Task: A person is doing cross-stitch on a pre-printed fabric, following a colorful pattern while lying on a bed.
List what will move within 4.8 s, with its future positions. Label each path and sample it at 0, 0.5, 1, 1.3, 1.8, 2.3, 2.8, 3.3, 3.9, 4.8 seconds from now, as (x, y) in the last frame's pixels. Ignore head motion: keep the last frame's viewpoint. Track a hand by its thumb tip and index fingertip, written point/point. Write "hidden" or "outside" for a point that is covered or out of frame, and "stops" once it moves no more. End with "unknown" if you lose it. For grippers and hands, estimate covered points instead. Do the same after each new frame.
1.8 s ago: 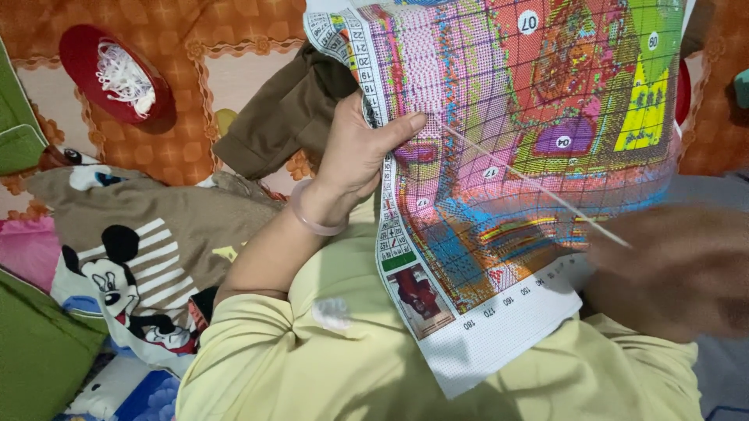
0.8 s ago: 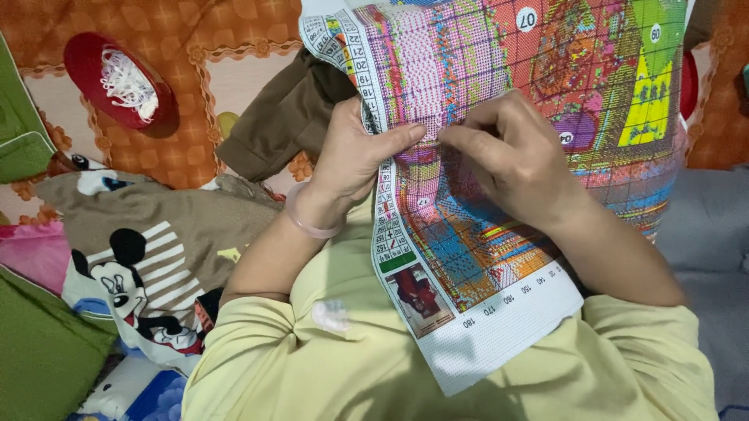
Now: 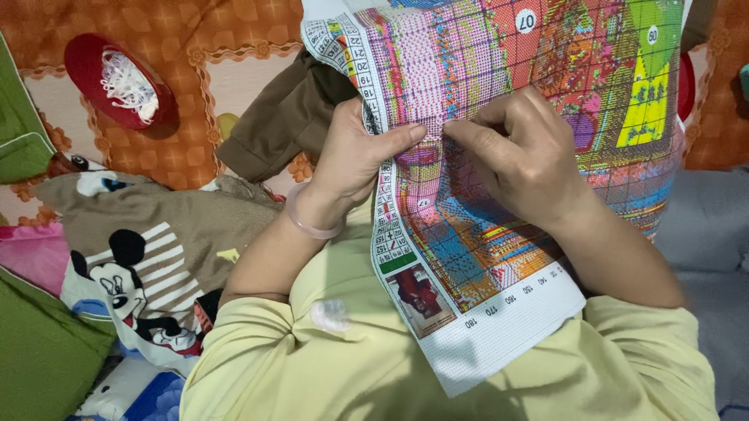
needle with pale thread: (445, 127) (448, 138) (450, 139) (445, 140) (449, 153) (454, 143) (455, 135) (453, 135) (448, 133) (446, 130)
left hand: (425, 130)/(422, 106) (424, 131)/(421, 106) (423, 131)/(419, 110) (429, 132)/(426, 109) (427, 130)/(422, 108) (429, 132)/(425, 111) (430, 134)/(425, 115) (430, 135)/(426, 114) (432, 116)/(422, 92) (437, 116)/(425, 92)
right hand: (470, 125)/(450, 123) (459, 144)/(455, 139) (458, 143)/(460, 139) (446, 144)/(449, 138) (451, 188)/(457, 179) (453, 147)/(481, 149) (460, 132)/(481, 147) (459, 133)/(484, 147) (451, 135)/(460, 131) (447, 130)/(451, 126)

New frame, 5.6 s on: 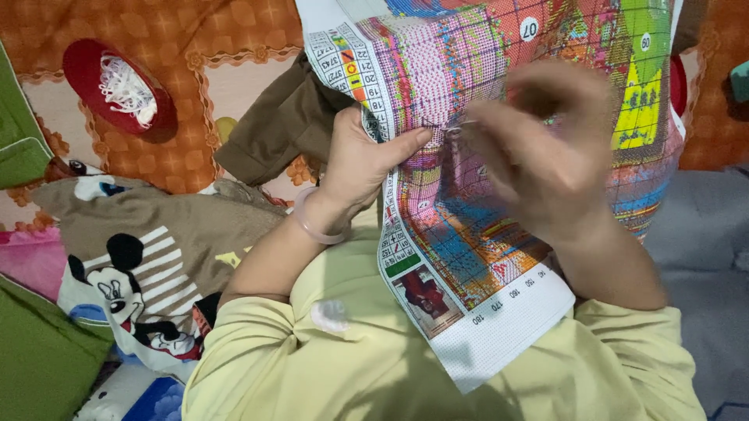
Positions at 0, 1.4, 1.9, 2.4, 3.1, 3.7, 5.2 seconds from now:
needle with pale thread: (465, 122) hidden (439, 152) (443, 123) (451, 125) (450, 123) (465, 122)
left hand: (430, 131)/(422, 115) (424, 130)/(419, 107) (421, 132)/(420, 108) (421, 134)/(419, 108) (435, 128)/(429, 108) (433, 128)/(427, 108) (424, 121)/(414, 97)

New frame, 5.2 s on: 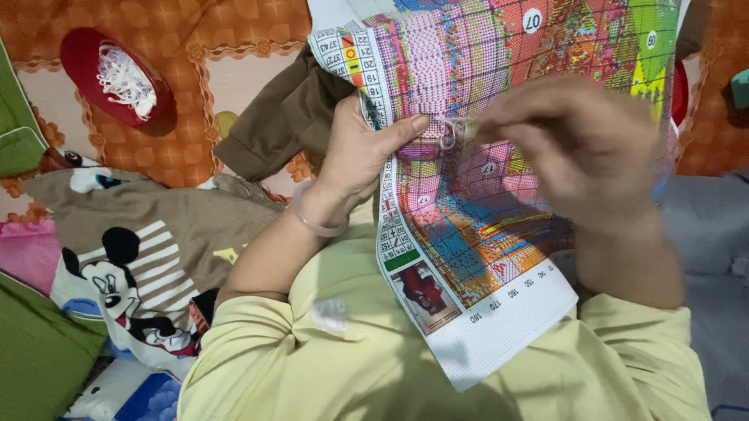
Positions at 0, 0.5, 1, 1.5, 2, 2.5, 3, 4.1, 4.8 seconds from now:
printed cross-stitch fabric: (509, 166) (488, 159) (493, 162) stops
needle with pale thread: (470, 122) (668, 61) (587, 62) (504, 94) (443, 118) (431, 114) (425, 115) (437, 127) (438, 126)
left hand: (427, 120)/(418, 96) (407, 128)/(400, 98) (417, 140)/(413, 118) (421, 123)/(414, 98) (413, 120)/(409, 93) (414, 124)/(410, 97) (414, 123)/(410, 99) (422, 133)/(417, 115) (422, 133)/(414, 117)
right hand: (499, 122)/(500, 118) outside/(713, 93) (682, 98)/(676, 87) (724, 78)/(668, 91) (464, 97)/(453, 99) (451, 116)/(438, 106) (454, 122)/(430, 108) (436, 109)/(448, 120) (434, 112)/(440, 120)

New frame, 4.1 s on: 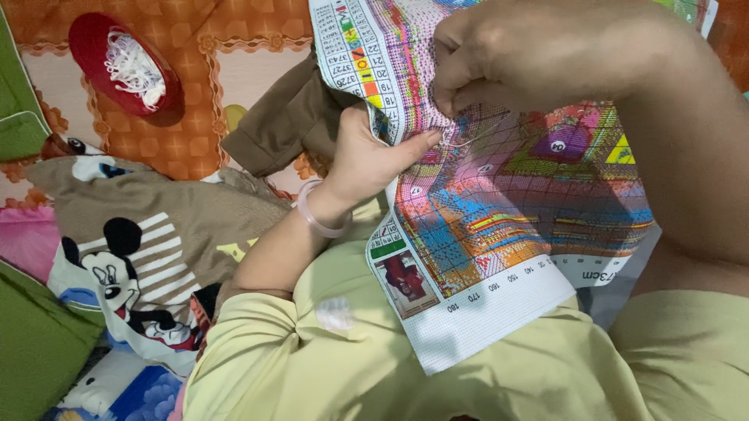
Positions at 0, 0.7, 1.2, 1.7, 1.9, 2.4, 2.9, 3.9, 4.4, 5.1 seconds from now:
needle with pale thread: (453, 126) (453, 125) (445, 116) (440, 130) (441, 123) (440, 116) (492, 60) (443, 178) (631, 230) (525, 110)
left hand: (437, 132)/(432, 113) (437, 132)/(429, 116) (435, 125)/(426, 106) (432, 118)/(427, 97) (431, 118)/(426, 97) (432, 119)/(427, 95) (431, 120)/(426, 94) (432, 118)/(419, 100) (424, 117)/(418, 92) (442, 126)/(434, 91)
right hand: (453, 108)/(464, 120) (451, 111)/(456, 119) (465, 106)/(457, 102) (435, 133)/(458, 123) (444, 123)/(456, 116) (452, 92)/(450, 96) (493, 76)/(492, 49) (434, 198)/(438, 200) (699, 266)/(628, 258) (558, 103)/(552, 101)

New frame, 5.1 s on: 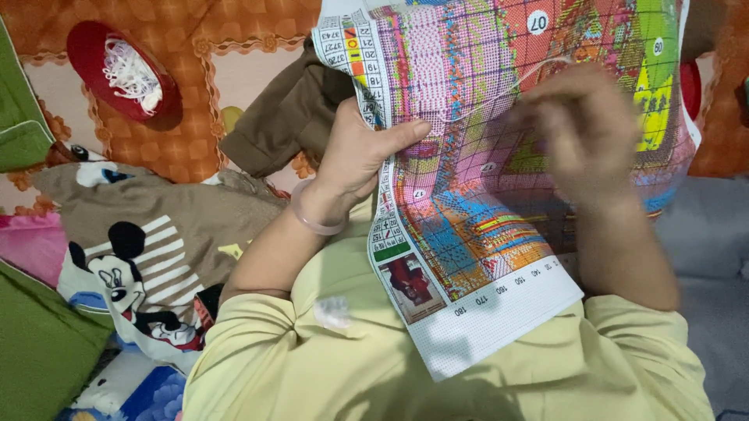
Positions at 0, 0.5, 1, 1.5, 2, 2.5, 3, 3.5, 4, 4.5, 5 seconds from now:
needle with pale thread: (511, 108) (446, 119) (446, 118) (450, 120) (451, 118) (450, 118) (417, 125) (638, 129) (543, 108) (445, 118) (445, 115)
left hand: (428, 126)/(419, 91) (428, 130)/(421, 95) (429, 130)/(422, 99) (433, 123)/(427, 97) (434, 121)/(430, 100) (434, 122)/(430, 102) (436, 121)/(423, 101) (428, 114)/(422, 93) (427, 119)/(422, 91) (425, 121)/(419, 93) (426, 123)/(418, 97)
right hand: (544, 99)/(538, 97) (475, 125)/(456, 115) (467, 127)/(456, 114) (467, 115)/(463, 113) (467, 110)/(461, 110) (456, 112)/(462, 112) (421, 130)/(416, 125) (704, 106)/(616, 105) (622, 70)/(615, 67) (468, 117)/(454, 106) (466, 114)/(454, 108)

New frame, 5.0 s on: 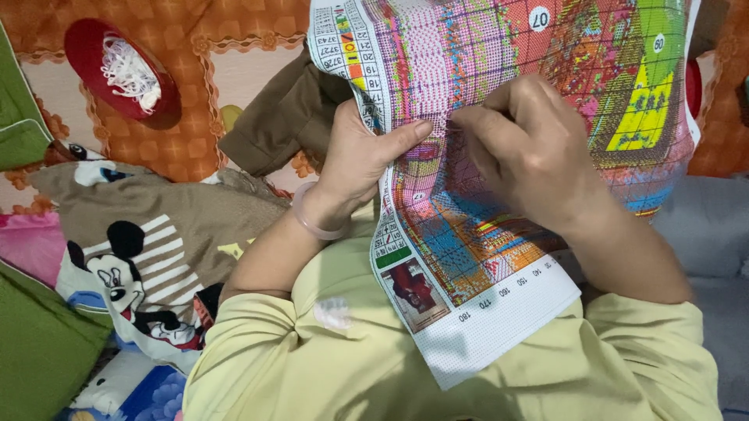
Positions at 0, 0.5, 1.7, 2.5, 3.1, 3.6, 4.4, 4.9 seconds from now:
needle with pale thread: (449, 116) (451, 122) (444, 110) (449, 114) (450, 116) (432, 124) (632, 222) (514, 113)
left hand: (430, 124)/(422, 98) (440, 153)/(432, 115) (433, 118)/(423, 101) (435, 129)/(423, 108) (436, 127)/(429, 110) (425, 116)/(419, 95) (422, 120)/(416, 97) (426, 126)/(418, 94)
right hand: (471, 115)/(459, 109) (464, 103)/(460, 107) (449, 102)/(448, 109) (450, 101)/(449, 110) (453, 105)/(447, 113) (442, 123)/(435, 122) (681, 276)/(625, 259) (606, 69)/(601, 72)

